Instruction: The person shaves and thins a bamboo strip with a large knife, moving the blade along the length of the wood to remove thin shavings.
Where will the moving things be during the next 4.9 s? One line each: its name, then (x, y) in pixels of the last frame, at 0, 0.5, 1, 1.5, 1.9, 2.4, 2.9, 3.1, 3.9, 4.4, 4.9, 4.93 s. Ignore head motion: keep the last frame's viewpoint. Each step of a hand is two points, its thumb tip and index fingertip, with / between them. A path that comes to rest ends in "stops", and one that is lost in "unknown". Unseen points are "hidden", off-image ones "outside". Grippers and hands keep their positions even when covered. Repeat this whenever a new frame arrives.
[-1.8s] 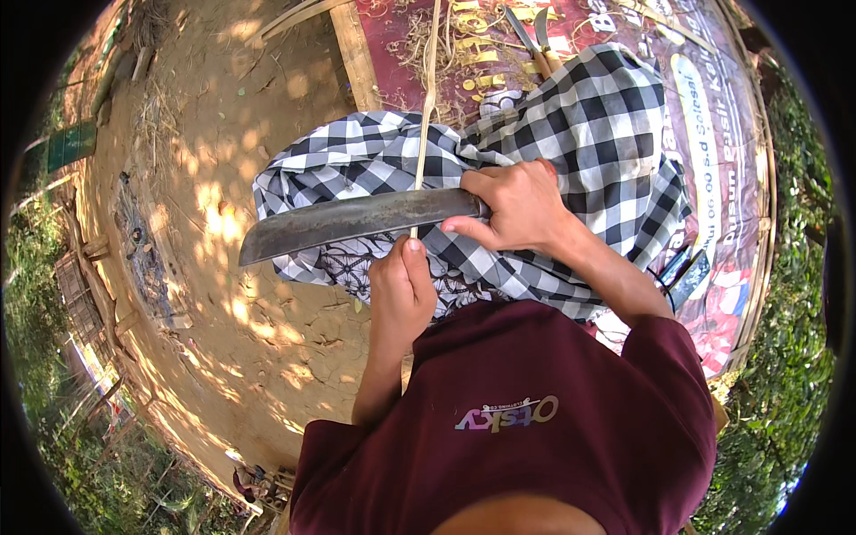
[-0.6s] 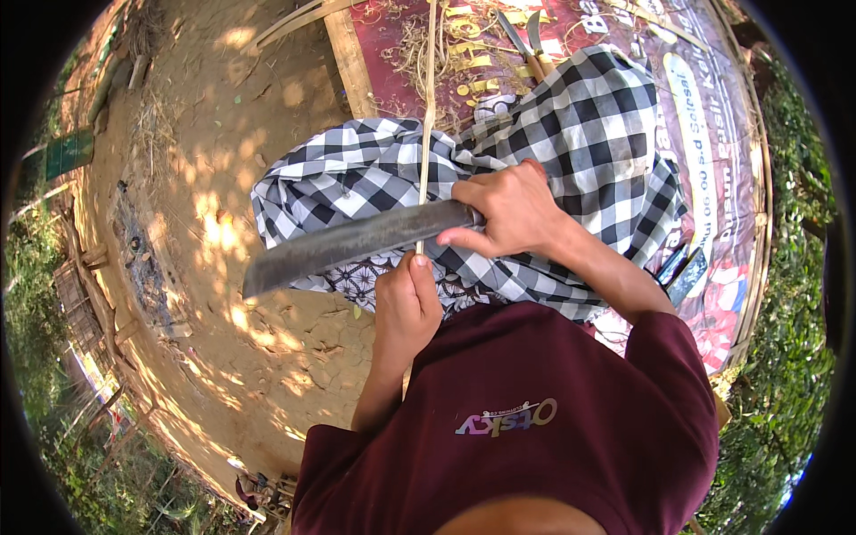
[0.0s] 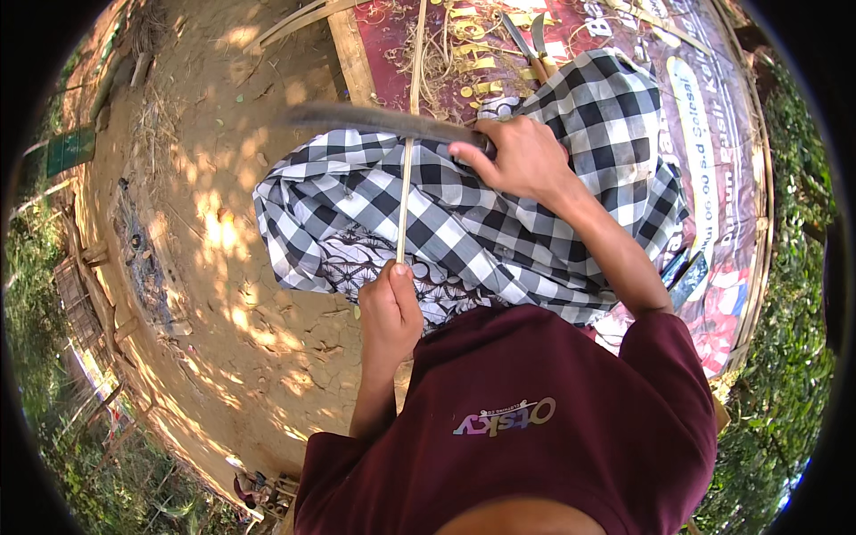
large dark-bladed machete: (401, 124) (380, 155) (355, 265) (360, 241) (358, 234) (366, 96) (347, 120) (344, 183) (322, 187) (281, 202) (355, 78) (339, 108)
long pale bamboo strip: (407, 167) (396, 163) (384, 166) (393, 165) (391, 164) (387, 158) (387, 159) (375, 154) (320, 126) (295, 125) (347, 129) (348, 133)
left hand: (400, 265)/(410, 284) (390, 248)/(400, 272) (371, 235)/(389, 262) (382, 247)/(397, 279) (381, 249)/(394, 281) (374, 254)/(385, 286) (380, 252)/(388, 287) (368, 254)/(379, 291) (300, 330)/(335, 296) (299, 325)/(280, 298) (372, 342)/(337, 318) (371, 340)/(335, 316)
right hand: (447, 162)/(489, 152) (437, 200)/(473, 184) (423, 266)/(452, 227) (435, 239)/(465, 207) (426, 230)/(456, 200) (423, 149)/(455, 151) (409, 145)/(444, 144) (406, 180)/(441, 161) (412, 219)/(431, 201) (393, 237)/(411, 215) (424, 140)/(450, 141) (420, 162)/(446, 153)

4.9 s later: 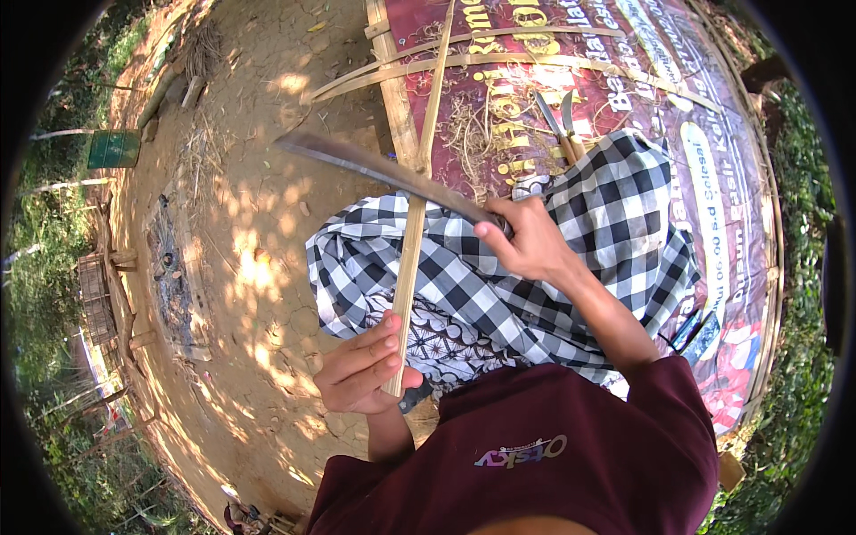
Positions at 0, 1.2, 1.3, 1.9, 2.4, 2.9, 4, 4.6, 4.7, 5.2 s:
large dark-bladed machete: (401, 177) (429, 162) (410, 219) (426, 137) (412, 212) (421, 112) (409, 110) (390, 133) (362, 198) (359, 192)
long pale bamboo strip: (417, 205) (443, 190) (436, 185) (434, 194) (427, 190) (422, 204) (330, 200) (327, 211) (320, 215) (338, 208)
left hand: (419, 377)/(392, 354) (460, 352)/(443, 340) (458, 351)/(441, 340) (456, 372)/(433, 364) (455, 386)/(429, 374) (447, 423)/(413, 403) (244, 447)/(226, 415) (242, 460)/(221, 414) (238, 464)/(219, 417) (248, 457)/(242, 408)
right hand: (468, 233)/(488, 226) (484, 195)/(498, 185) (476, 220)/(492, 202) (475, 165)/(486, 163) (471, 196)/(472, 178) (469, 142)/(478, 146) (449, 172)/(458, 177) (452, 175)/(467, 183) (445, 206)/(457, 194) (434, 192)/(456, 176)

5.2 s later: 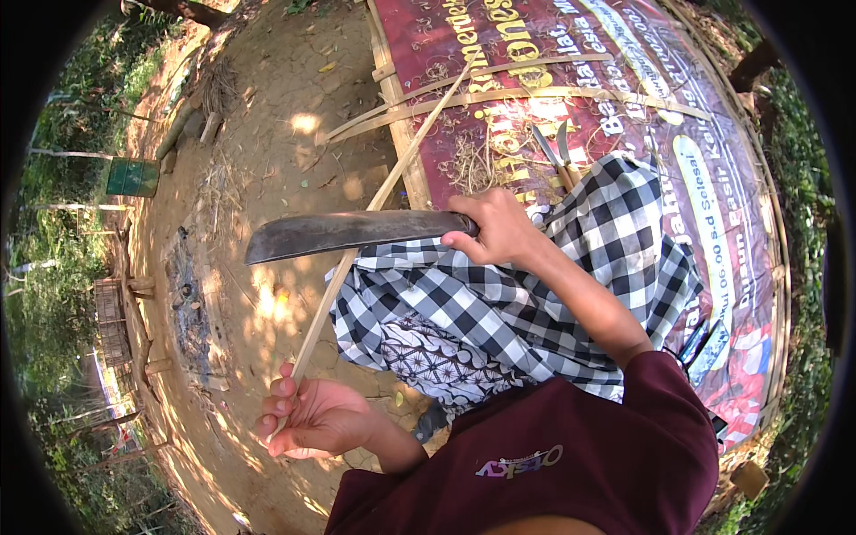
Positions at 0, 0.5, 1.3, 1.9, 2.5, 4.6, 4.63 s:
large dark-bladed machete: (374, 227) (361, 241) (417, 140) (409, 147) (414, 149) (409, 184) (405, 188)
long pale bamboo strip: (356, 241) (343, 246) (343, 243) (339, 253) (337, 251) (301, 261) (297, 268)
left hand: (267, 457)/(265, 413) (246, 467)/(240, 423) (241, 456)/(237, 414) (244, 475)/(236, 433) (245, 471)/(237, 425) (159, 531)/(170, 500) outside/(164, 506)
right hand: (441, 226)/(461, 211) (432, 243)/(448, 226) (457, 180)/(471, 189) (457, 181)/(471, 188) (465, 173)/(481, 182) (459, 208)/(469, 208) (457, 212)/(467, 210)

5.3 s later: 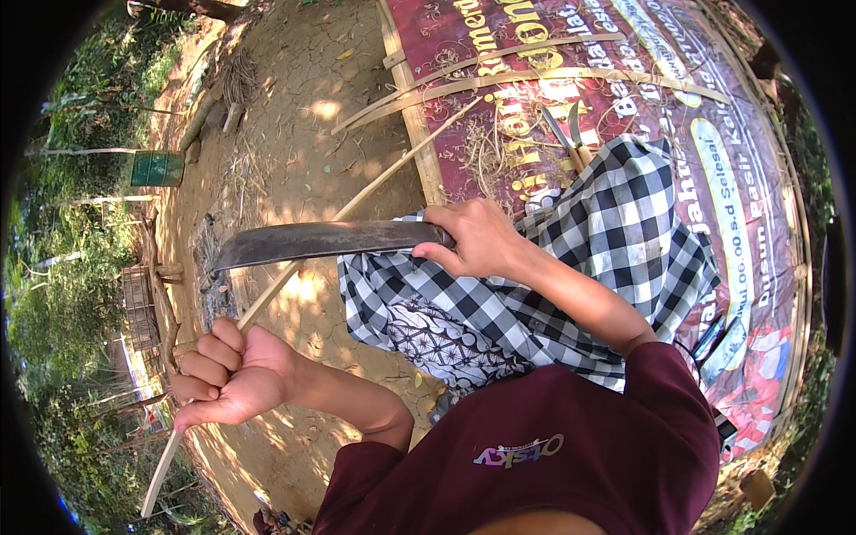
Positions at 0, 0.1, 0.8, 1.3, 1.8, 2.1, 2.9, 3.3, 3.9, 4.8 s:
large dark-bladed machete: (348, 237) (385, 181) (399, 175) (430, 153) (415, 172) (357, 246) (408, 168) (360, 256) (421, 167) (378, 226)
long pale bamboo strip: (290, 270) (292, 270) (319, 274) (323, 270) (323, 268) (332, 269) (321, 265) (328, 275) (327, 266) (334, 257)
left hand: (171, 426)/(213, 388) (175, 429)/(217, 390) (202, 461)/(238, 416) (202, 460)/(238, 412) (201, 460)/(237, 411) (212, 473)/(247, 421) (203, 456)/(238, 408) (215, 465)/(249, 417) (212, 454)/(247, 406) unknown
right hand: (417, 246)/(438, 226) (438, 208)/(455, 206) (447, 203)/(468, 212) (461, 192)/(477, 202) (448, 206)/(468, 212) (423, 249)/(443, 234) (445, 198)/(464, 208) (422, 243)/(437, 227) (451, 198)/(462, 204) (439, 220)/(452, 203)

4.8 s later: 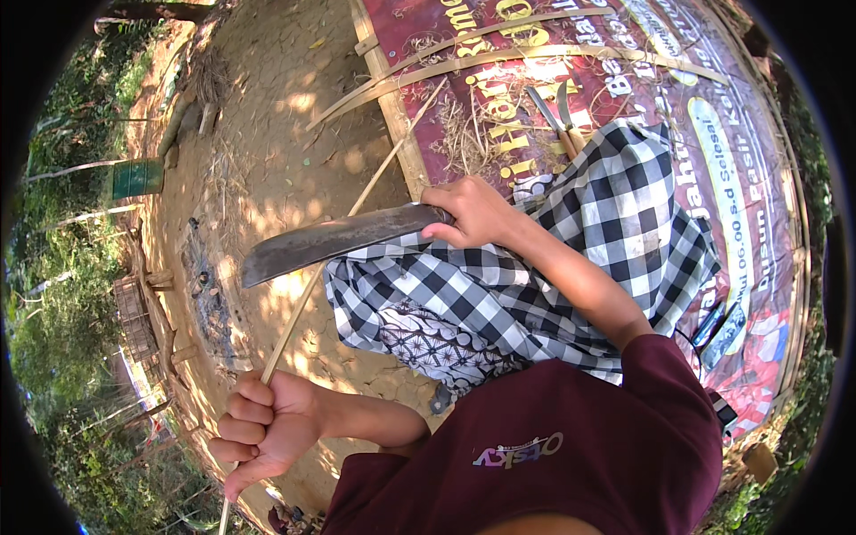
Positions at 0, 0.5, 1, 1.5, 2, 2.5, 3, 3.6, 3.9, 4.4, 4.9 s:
large dark-bladed machete: (358, 231) (356, 222) (354, 206) (375, 152) (434, 115) (333, 241) (357, 202) (387, 154) (314, 291) (323, 231) (398, 143)
long pale bamboo strip: (312, 278) (316, 273) (315, 272) (312, 271) (310, 268) (292, 284) (290, 306) (312, 298) (320, 307) (327, 294) (315, 281)
right hand: (424, 221)/(436, 200) (422, 223)/(434, 199) (416, 217)/(432, 197) (423, 175)/(444, 174) (457, 142)/(480, 161) (401, 262)/(421, 244) (413, 241)/(433, 238) (436, 189)/(454, 197) (395, 285)/(414, 261) (398, 258)/(419, 246) (436, 172)/(451, 190)

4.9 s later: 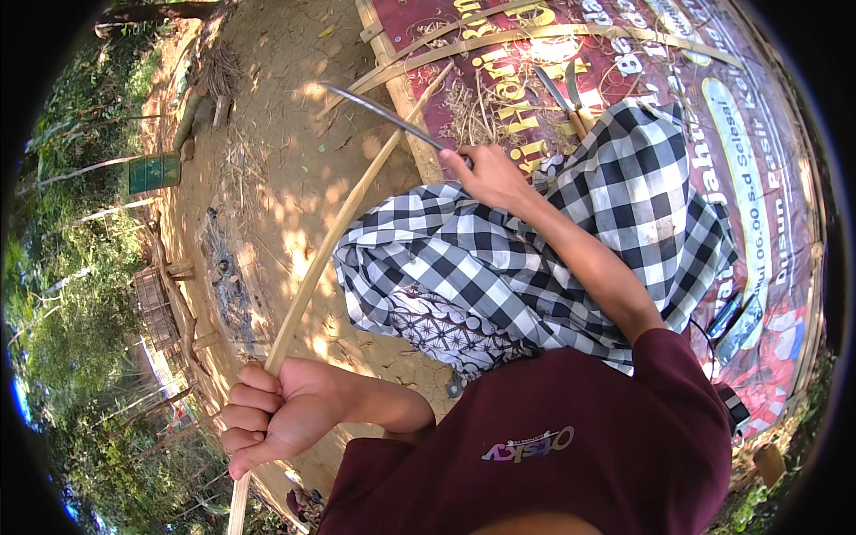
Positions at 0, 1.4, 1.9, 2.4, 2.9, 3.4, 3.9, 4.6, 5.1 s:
large dark-bladed machete: (405, 127) (356, 183) (354, 187) (340, 265) (442, 84) (319, 305) (416, 123) (427, 107) (369, 213)
long pale bamboo strip: (317, 267) (314, 306) (343, 283) (334, 277) (315, 287) (318, 282) (331, 282) stops
left hand: (225, 475)/(260, 432) (263, 515)/(279, 436) (290, 526)/(301, 450) (273, 509)/(287, 450) (258, 496)/(282, 437) (227, 461)/(287, 425) (237, 464)/(303, 421) (234, 443)/(291, 415) (236, 438)/(292, 412)
right hand: (445, 155)/(462, 173) (421, 211)/(447, 212) (415, 222)/(441, 214) (414, 271)/(436, 244) (479, 130)/(495, 152) (394, 306)/(424, 271) (455, 159)/(478, 175) (451, 148)/(477, 169) (424, 213)/(442, 204)

